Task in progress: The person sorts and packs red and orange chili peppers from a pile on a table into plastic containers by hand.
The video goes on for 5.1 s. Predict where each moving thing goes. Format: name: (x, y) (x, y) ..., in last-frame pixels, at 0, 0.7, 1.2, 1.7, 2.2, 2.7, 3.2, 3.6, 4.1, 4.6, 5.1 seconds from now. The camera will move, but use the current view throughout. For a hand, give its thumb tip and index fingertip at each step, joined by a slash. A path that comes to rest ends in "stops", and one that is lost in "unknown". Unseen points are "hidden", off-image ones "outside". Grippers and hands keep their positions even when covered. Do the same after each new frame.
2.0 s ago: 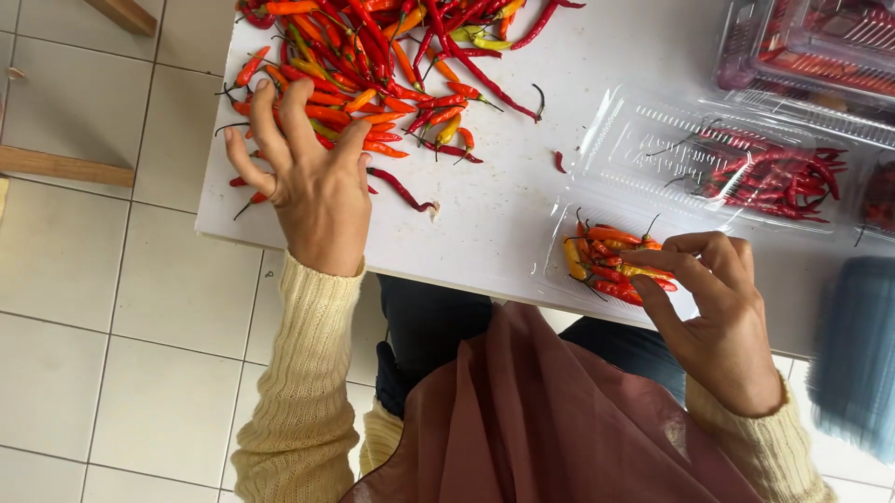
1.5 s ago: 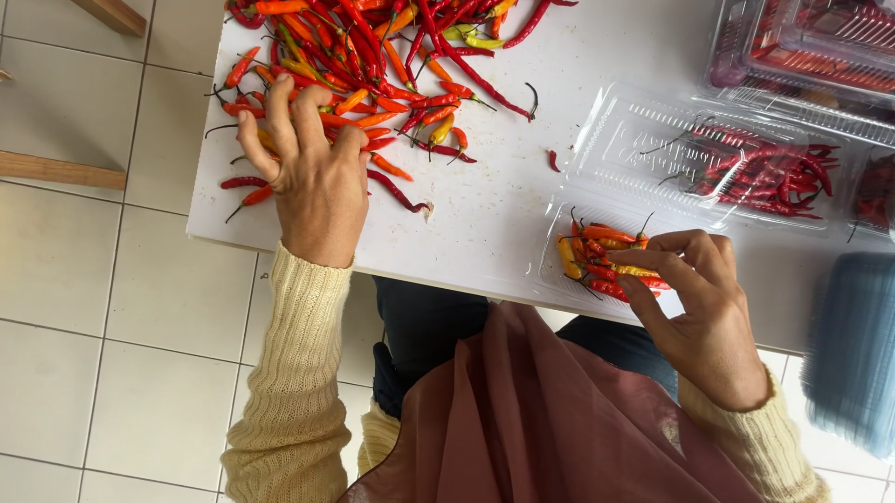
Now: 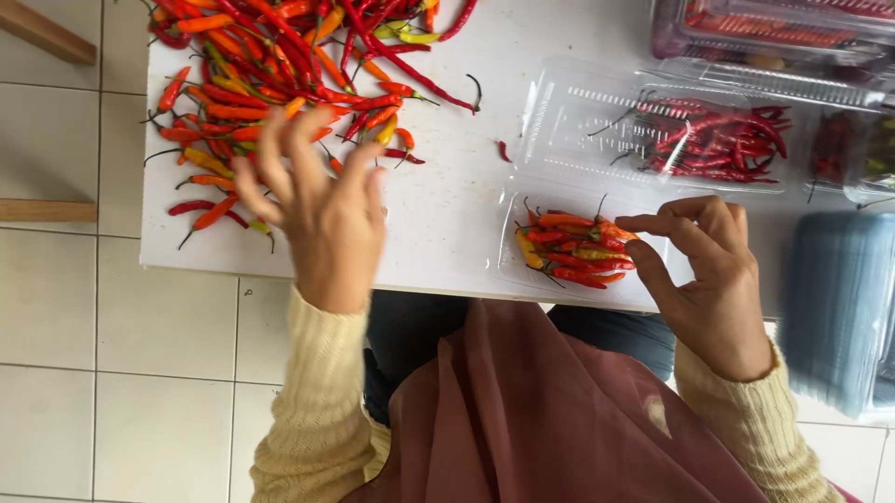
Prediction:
orange chili pepper: hidden (360, 174) (501, 191) (566, 218) hidden hidden hidden hidden hidden hidden hidden
long orange-red chili pepper: hidden hidden (279, 129) (279, 129) (279, 129) (279, 129) (287, 129) (425, 165) (567, 227) (568, 225) hidden
red chili pepper with thin stem: hidden hidden hidden (311, 140) (311, 140) (311, 140) (332, 150) (559, 168) (624, 229) (624, 225) hidden
left hand: (376, 171)/(379, 152) (330, 168)/(347, 171) (463, 205)/(461, 204) (542, 224)/(530, 210) (245, 179)/(237, 180) (232, 142)/(247, 142) (266, 152)/(251, 142) (394, 185)/(386, 178) (543, 227)/(550, 224) (556, 227)/(547, 221) (276, 195)/(269, 194)
right hand: (632, 242)/(625, 219) (630, 242)/(622, 222) (633, 246)/(626, 225) (592, 248)/(578, 225) (342, 149)/(336, 143) (338, 152)/(335, 119) (351, 138)/(370, 126) (581, 185)/(587, 170) (637, 237)/(649, 228) (627, 235)/(649, 227) (435, 208)/(438, 184)

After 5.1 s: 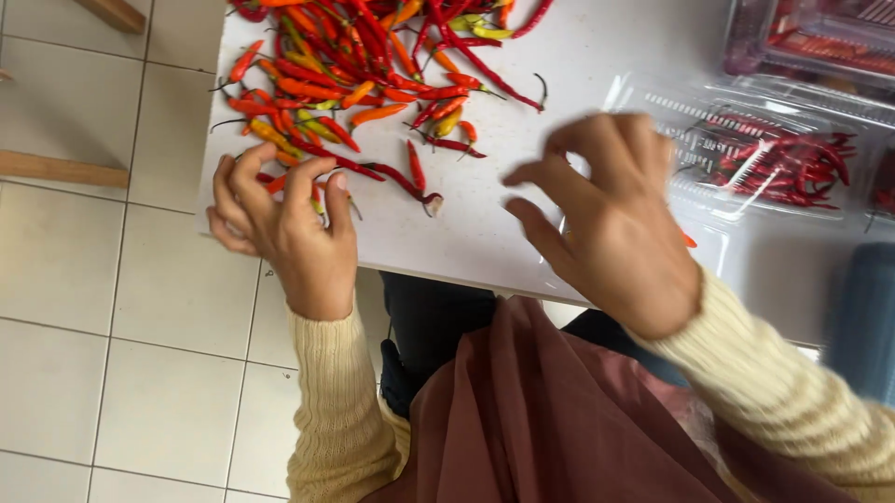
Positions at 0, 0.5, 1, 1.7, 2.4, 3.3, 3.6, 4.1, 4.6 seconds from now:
curved orange chili pepper: (379, 113) (376, 115) (453, 118) (677, 245) hidden hidden hidden hidden hidden
light orange chili pepper: (358, 94) (358, 94) (362, 93) (607, 238) hidden hidden hidden hidden hidden
small red chili pepper: (447, 108) (447, 108) (447, 108) (447, 108) (447, 108) (477, 105) (545, 130) (681, 244) (689, 236)
red-orange chili pepper: hidden hidden hidden (410, 96) (410, 96) (402, 96) (402, 97) (600, 213) (624, 217)
left hand: (339, 173)/(333, 172) (311, 135)/(312, 128) (354, 115)/(350, 105) (593, 244)/(584, 242) (452, 174)/(453, 172) (388, 93)/(391, 107) (401, 102)/(398, 106) (595, 218)/(595, 214) (465, 129)/(470, 125)
right hand: (505, 199)/(513, 175) (403, 107)/(410, 101) (479, 108)/(494, 99) (668, 282)/(681, 267) (593, 216)/(598, 188) (498, 69)/(514, 74) (551, 140)/(563, 123) (696, 252)/(700, 242) (667, 236)/(673, 221)

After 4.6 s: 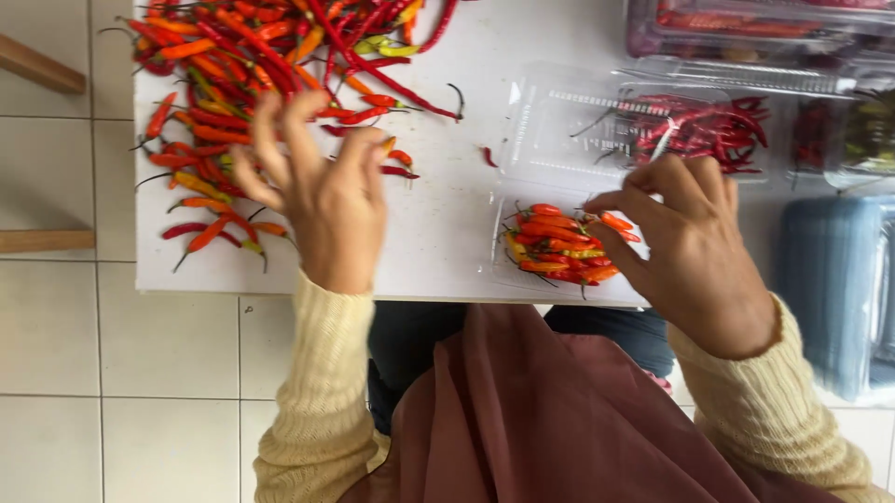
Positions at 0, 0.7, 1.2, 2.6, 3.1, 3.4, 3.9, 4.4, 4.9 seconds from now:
slender red chili pepper: (333, 113) (323, 116) (298, 116) (528, 233) hidden hidden hidden hidden hidden
short orange-red chili pepper: (380, 101) (385, 108) (388, 113) (601, 250) hidden hidden hidden hidden hidden
yellow chili pepper: (375, 150) (375, 150) (375, 150) (375, 150) (375, 150) (383, 155) (387, 132) (537, 260) (542, 263)
tiny orange-red chili pepper: (401, 158) (401, 158) (401, 158) (401, 158) (401, 158) (402, 159) (443, 161) (614, 239) (616, 248)
left hand: (376, 149)/(376, 145) (311, 104)/(316, 121) (305, 138)/(293, 141) (537, 277)/(519, 278) (409, 207)/(401, 214) (367, 167)/(359, 173) (378, 150)/(364, 145) (518, 262)/(519, 265) (530, 254)/(525, 258)
right hand: (590, 223)/(591, 209) (391, 108)/(384, 113) (393, 119)/(402, 98) (588, 268)/(607, 244) (468, 209)/(475, 187) (396, 163)/(428, 149) (453, 163)/(458, 148) (608, 241)/(612, 238) (603, 252)/(615, 243)

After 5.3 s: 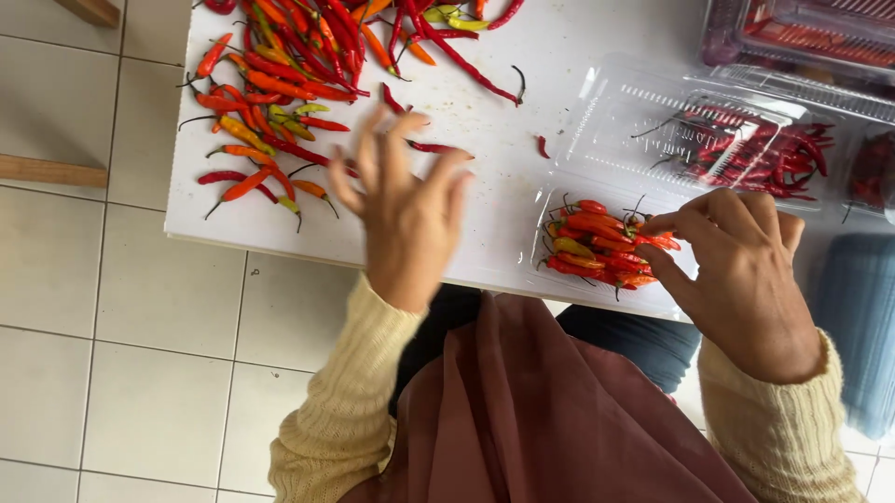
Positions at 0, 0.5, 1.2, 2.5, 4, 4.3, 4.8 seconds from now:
pointed red chili pepper: (324, 124) (324, 124) (324, 124) (232, 148) (586, 228) (602, 244) hidden
yellow-green chili pepper: (312, 109) (312, 109) (312, 109) (322, 116) (634, 201) (643, 231) (647, 234)
left hand: (465, 174)/(462, 169) (283, 128)/(277, 119) (273, 120)/(279, 123) (181, 167)/(180, 161) (548, 220)/(549, 223) (566, 237)/(570, 242) (592, 233)/(585, 221)
right hand: (645, 252)/(647, 232) (637, 251)/(641, 227) (611, 251)/(613, 225) (367, 90)/(368, 106) (634, 216)/(659, 198) (648, 241)/(667, 224) (656, 264)/(667, 246)

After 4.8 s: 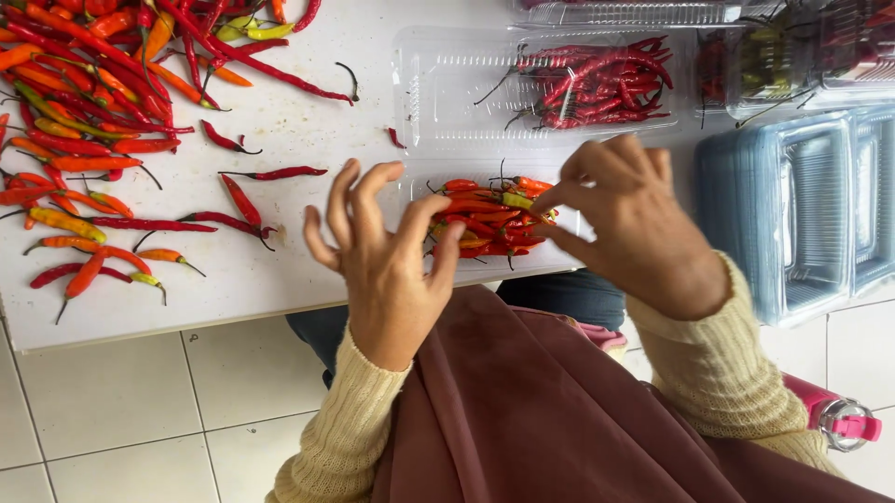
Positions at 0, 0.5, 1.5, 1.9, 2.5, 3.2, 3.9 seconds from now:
small orange chili pepper: (159, 254) (160, 254) (162, 254) (203, 257) (476, 216) (546, 228) hidden
plump orange-red chili pepper: (84, 275) (84, 275) (84, 275) (86, 270) (59, 264) (492, 213) (471, 208)
left hand: (455, 222)/(442, 213) (251, 261)/(241, 256) (122, 312)/(123, 310) (71, 297)/(87, 292) (58, 278)/(49, 285) (464, 221)/(468, 221) (437, 207)/(440, 206)
right hand: (537, 228)/(542, 208) (566, 199)/(562, 186) (177, 275)/(165, 248) (197, 260)/(207, 236) (458, 225)/(459, 208) (545, 235)/(553, 216) (556, 220)/(556, 209)

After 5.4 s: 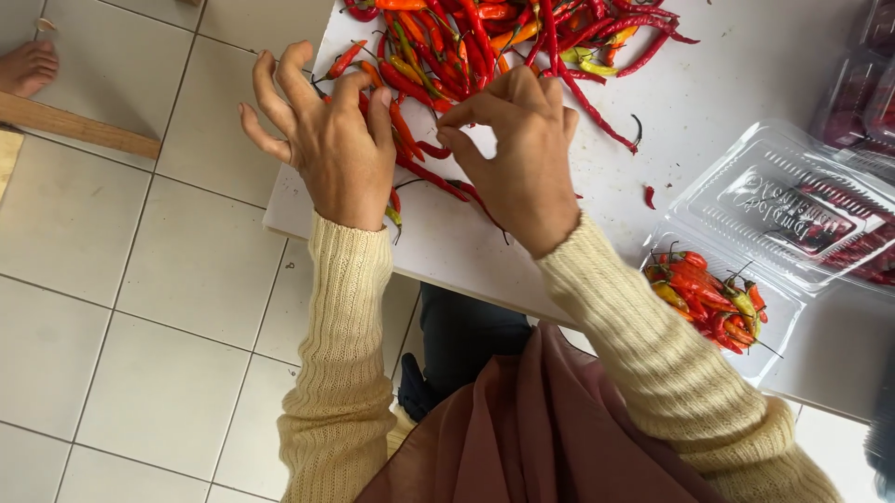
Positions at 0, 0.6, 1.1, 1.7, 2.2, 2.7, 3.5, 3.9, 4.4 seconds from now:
short dark red chili pepper: (435, 149) (601, 213) (789, 300) (765, 298) stops
tapered orange-red chili pepper: (406, 134) (469, 163) (856, 289) (763, 292) (743, 309) hidden hidden hidden hidden
long curved dark red chili pepper: (478, 198) (478, 198) (478, 198) (478, 198) (478, 198) (478, 198) (478, 198) (478, 198) (496, 203)
left hand: (381, 92)/(376, 95) (439, 118)/(438, 127) (757, 261)/(751, 256) (677, 269)/(673, 258) (655, 302)/(663, 298) (717, 272)/(711, 255) (456, 222)/(457, 219) (408, 224)/(403, 219) (397, 198)/(389, 204)
right hand: (442, 133)/(447, 121) (628, 214)/(638, 195) (808, 325)/(803, 312) (783, 309)/(792, 298) (813, 338)/(808, 313) (828, 326)/(828, 311) (536, 250)/(539, 227) (473, 246)/(517, 213) (519, 223)/(543, 217)

